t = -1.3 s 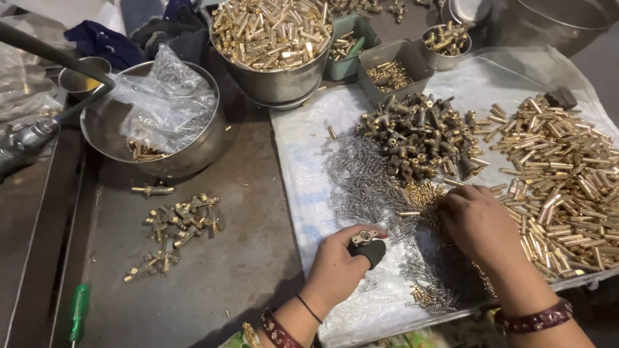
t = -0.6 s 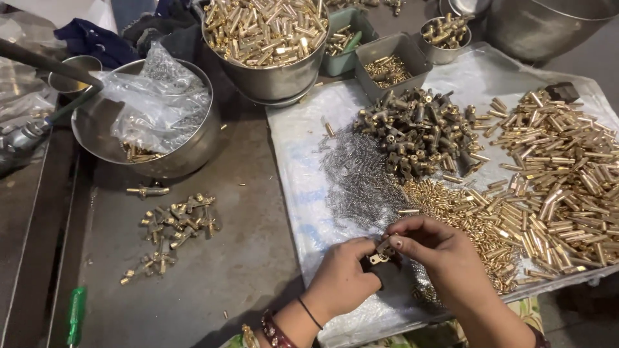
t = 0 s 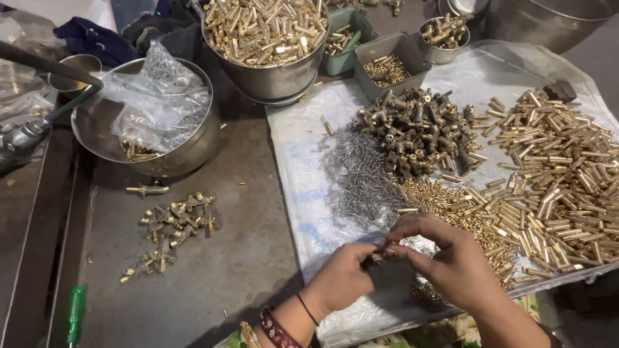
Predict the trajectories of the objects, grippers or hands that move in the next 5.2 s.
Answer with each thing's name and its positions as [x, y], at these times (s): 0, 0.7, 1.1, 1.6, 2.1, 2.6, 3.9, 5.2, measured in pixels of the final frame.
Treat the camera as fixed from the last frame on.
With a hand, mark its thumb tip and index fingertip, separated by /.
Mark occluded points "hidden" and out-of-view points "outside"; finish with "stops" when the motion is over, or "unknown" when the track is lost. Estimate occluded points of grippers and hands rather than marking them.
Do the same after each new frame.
brass valve body: [380, 256] hidden hidden hidden [348, 241] [355, 240] [353, 250] hidden
small brass tube: [407, 210] [388, 215] hidden hidden hidden hidden hidden hidden
left hand: [381, 276]/[392, 268] [362, 237]/[372, 248] [357, 234]/[368, 240] [356, 230]/[368, 242] [341, 212]/[357, 245] [349, 223]/[366, 247] [349, 221]/[359, 249] [364, 242]/[376, 247]
right hand: [397, 255]/[393, 242] [403, 239]/[401, 207] [418, 245]/[413, 217] [426, 225]/[435, 222] [402, 238]/[407, 228] [419, 228]/[419, 217] [369, 255]/[368, 242] [472, 174]/[479, 160]

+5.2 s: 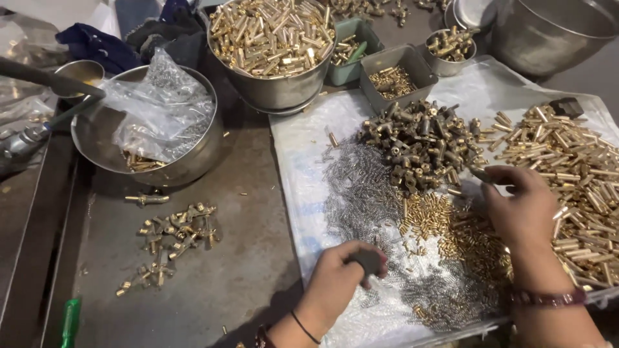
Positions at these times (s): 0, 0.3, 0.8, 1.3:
left hand: [372, 257]/[383, 263] [383, 273]/[386, 255] [378, 277]/[389, 266] [376, 284]/[381, 263]
right hand: [482, 190]/[488, 175] [416, 238]/[414, 210] [403, 246]/[410, 233] [390, 275]/[388, 264]

